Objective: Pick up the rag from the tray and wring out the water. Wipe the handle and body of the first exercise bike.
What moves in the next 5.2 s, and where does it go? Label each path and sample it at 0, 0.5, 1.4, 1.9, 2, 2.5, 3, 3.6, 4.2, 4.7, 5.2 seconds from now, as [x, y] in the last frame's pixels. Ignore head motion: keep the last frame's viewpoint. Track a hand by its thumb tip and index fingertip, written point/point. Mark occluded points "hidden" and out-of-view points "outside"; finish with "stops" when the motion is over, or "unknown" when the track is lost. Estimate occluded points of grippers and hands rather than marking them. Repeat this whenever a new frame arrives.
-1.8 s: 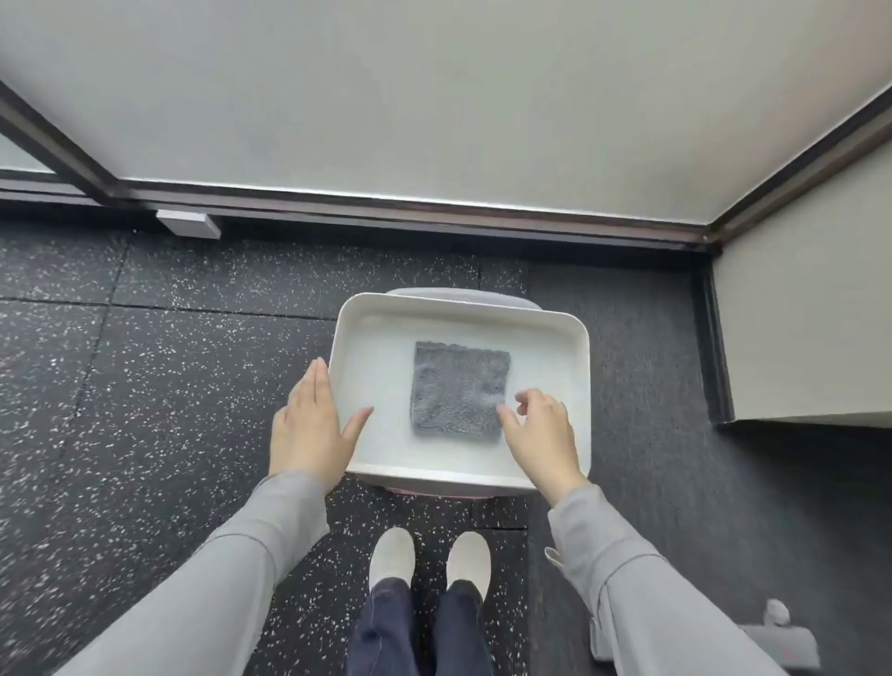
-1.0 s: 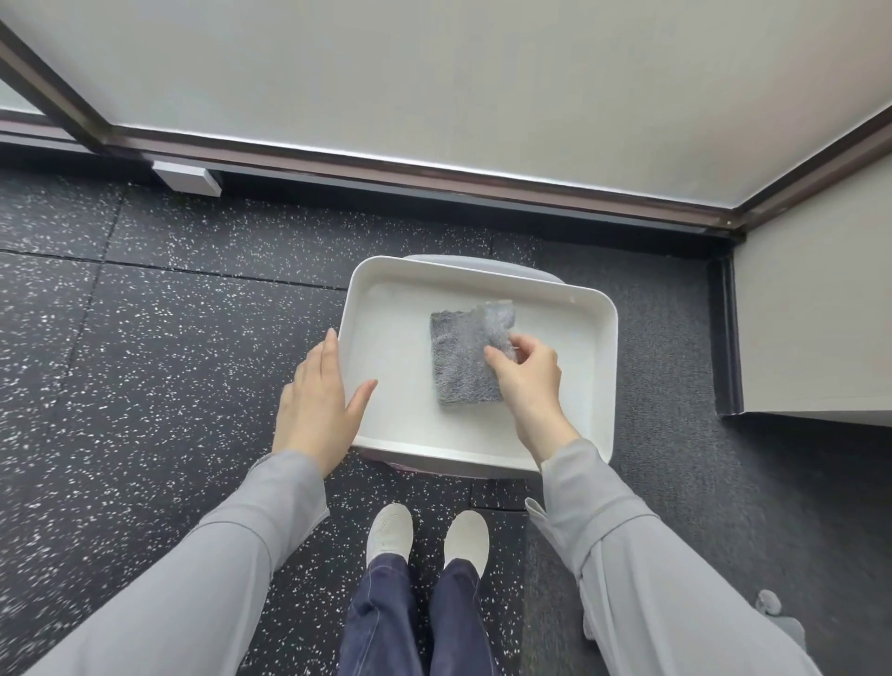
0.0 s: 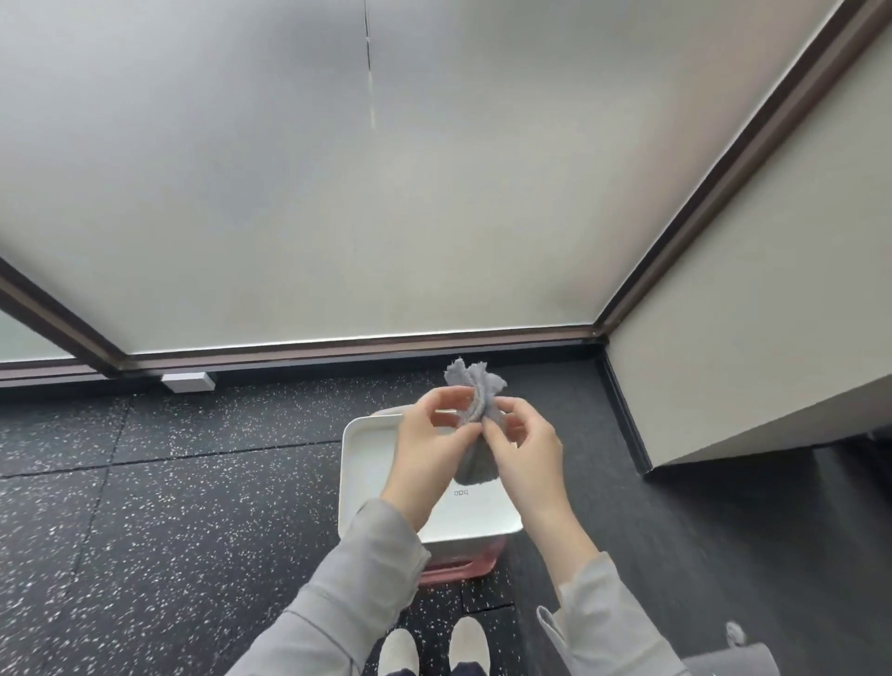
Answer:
gray rag: [477, 413] [626, 487] hidden hidden hidden hidden hidden hidden hidden hidden hidden
left hand: [479, 426]/[477, 394] [593, 494]/[598, 429] unknown
right hand: [484, 415]/[480, 406] [622, 486]/[628, 466] unknown

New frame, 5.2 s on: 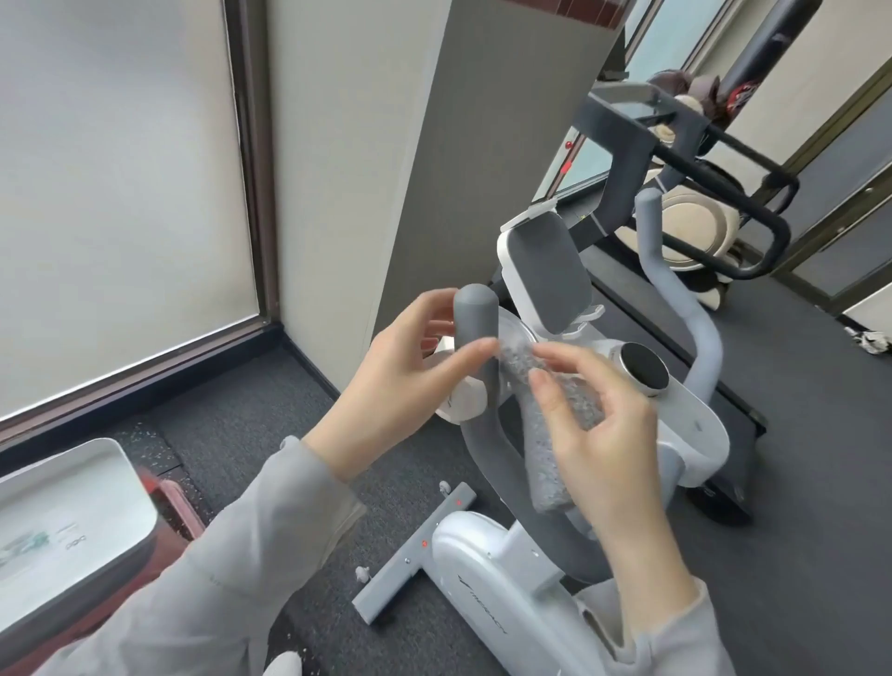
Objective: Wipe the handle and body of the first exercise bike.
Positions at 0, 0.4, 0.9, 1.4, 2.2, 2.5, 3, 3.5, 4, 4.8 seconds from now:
gray rag: [544, 418] [530, 476] [531, 446] [542, 492] [622, 565] [665, 546] [669, 500] [667, 510] [678, 507] [631, 581]
left hand: [496, 340]/[482, 297] [494, 332]/[486, 293] [495, 364]/[469, 277] [505, 405]/[508, 388] [548, 465]/[531, 439] [598, 526]/[565, 488] [620, 545]/[586, 532] [651, 559]/[618, 535] [665, 566]/[614, 536] [616, 509]/[571, 492]
right hand: [535, 373]/[524, 357] [519, 453]/[509, 436] [527, 398]/[517, 388] [545, 455]/[541, 438] [614, 540]/[606, 521] [654, 512]/[646, 494] [669, 492]/[657, 476] [675, 512]/[664, 494] [691, 501]/[698, 484] [643, 578]/[666, 575]

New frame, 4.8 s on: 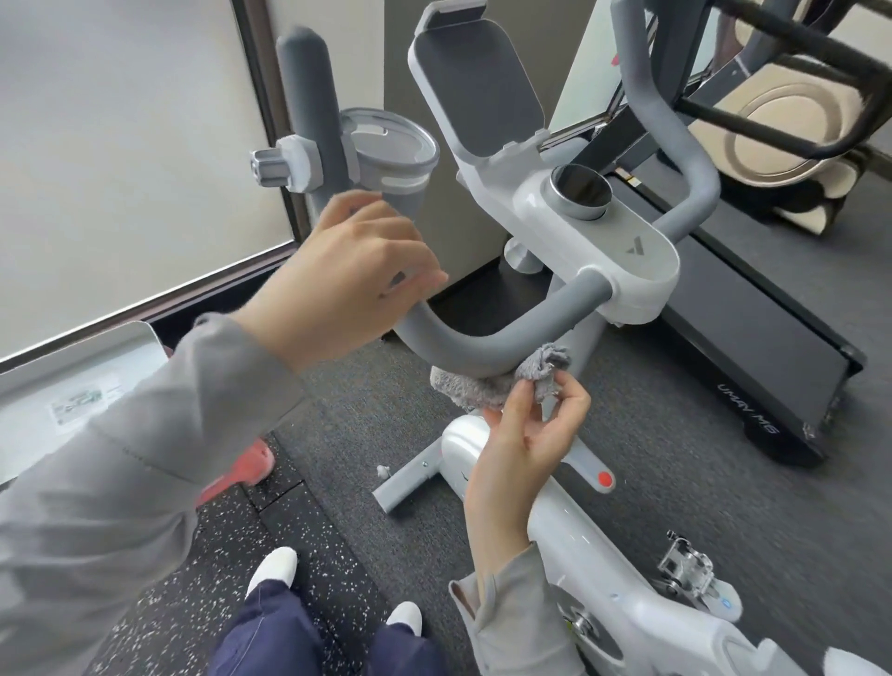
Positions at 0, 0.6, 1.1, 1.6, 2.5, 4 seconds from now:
gray rag: [505, 381] [420, 321] [345, 269] [303, 243] [379, 272] [546, 316]
left hand: [448, 269]/[431, 278] [350, 162]/[361, 182] [330, 109]/[342, 143] [315, 111]/[336, 141] [310, 117]/[337, 130] [434, 292]/[409, 296]

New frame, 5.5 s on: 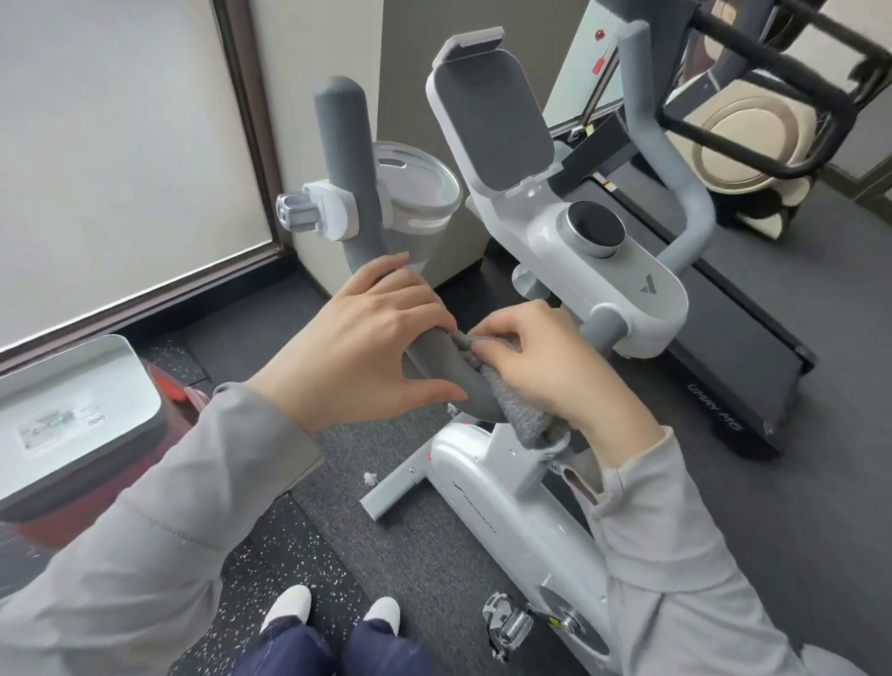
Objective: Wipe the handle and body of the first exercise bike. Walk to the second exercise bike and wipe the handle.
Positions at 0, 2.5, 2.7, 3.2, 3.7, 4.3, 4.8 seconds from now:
gray rag: [513, 394] [389, 410] [404, 464] outside outside outside outside
left hand: [477, 392]/[454, 333] [417, 364]/[450, 318] [384, 365]/[425, 330] [308, 542]/[338, 510] outside outside outside
right hand: [472, 337]/[454, 339] [409, 419]/[420, 412] [428, 472]/[433, 455] outside outside unknown

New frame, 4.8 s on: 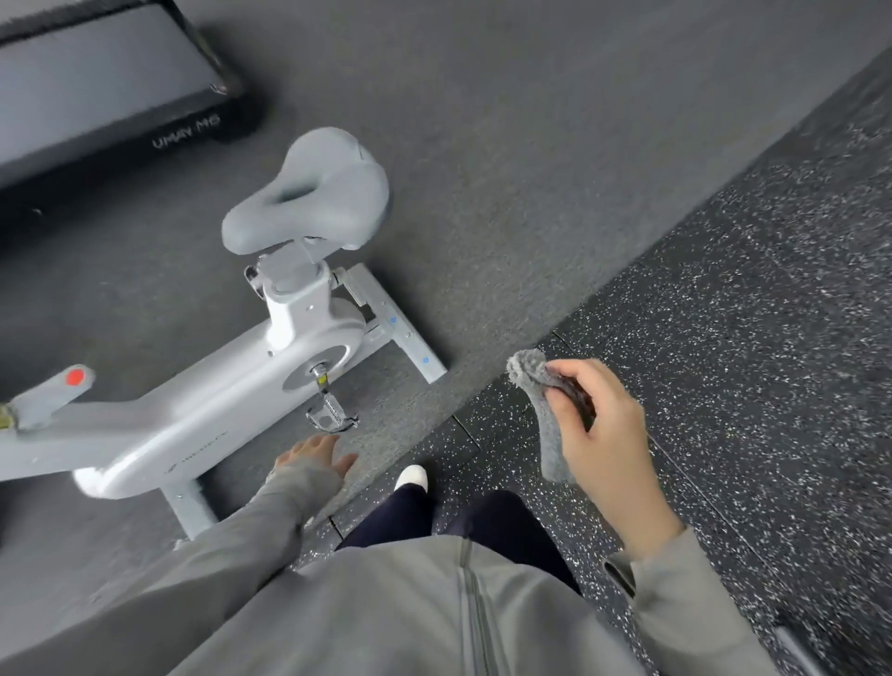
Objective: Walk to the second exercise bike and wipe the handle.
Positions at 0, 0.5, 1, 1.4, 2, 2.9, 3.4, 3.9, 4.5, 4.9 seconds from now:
gray rag: [551, 411] [699, 258] [730, 109] outside outside outside outside outside outside outside
left hand: [358, 449]/[337, 429] [460, 345]/[433, 334] [537, 245]/[505, 243] [485, 176]/[457, 184] [403, 136]/[384, 159] [240, 77]/[228, 109] [183, 105]/[190, 140] [139, 113]/[159, 148] [94, 212]/[118, 248] outside/[14, 295]
right hand: [552, 391]/[539, 373] [701, 243]/[696, 222] [727, 97]/[718, 84] outside outside outside outside outside outside outside

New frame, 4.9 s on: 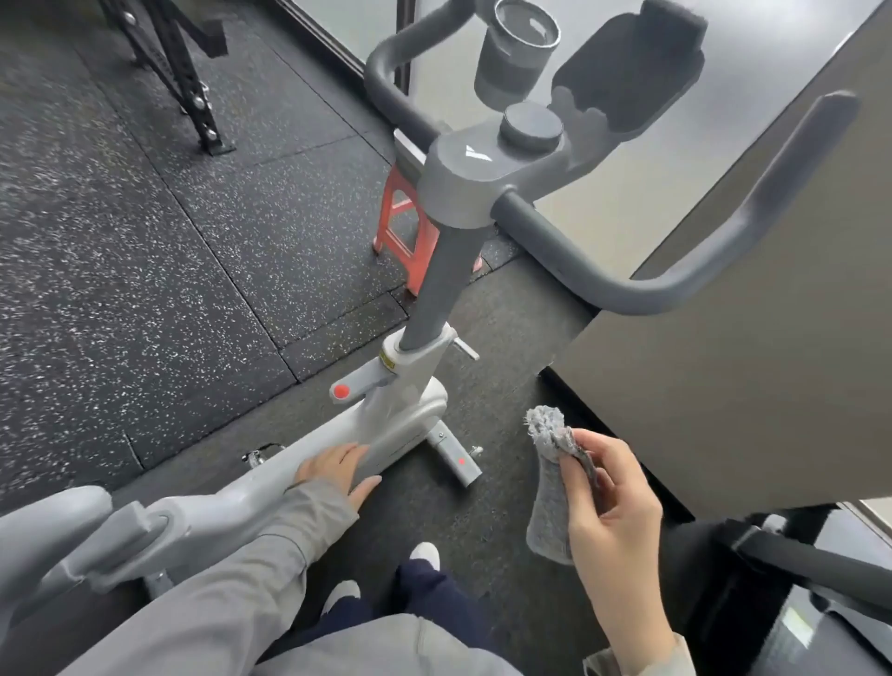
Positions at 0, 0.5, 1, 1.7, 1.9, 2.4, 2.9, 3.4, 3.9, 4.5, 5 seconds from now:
gray rag: [553, 481] [577, 304] [501, 188] [621, 256] [656, 246] [631, 256] [719, 204] [780, 135] [786, 130] [844, 120] [846, 97]
left hand: [380, 470]/[365, 438] [485, 276]/[456, 229] [496, 228]/[477, 167] [580, 239]/[566, 211] [595, 261]/[573, 235] [591, 262]/[568, 248] [691, 267]/[669, 229] [730, 261]/[725, 216] [745, 251]/[743, 203] [740, 256]/[740, 202] [739, 257]/[743, 200]
right hand: [562, 457]/[558, 441] [594, 281]/[583, 267] [512, 191]/[510, 180] [635, 279]/[623, 257] [671, 265]/[660, 247] [644, 274]/[633, 254] [734, 216]/[725, 202] [800, 133]/[785, 121] [804, 149]/[785, 136] [851, 89]/[830, 82] [857, 55]/[827, 65]

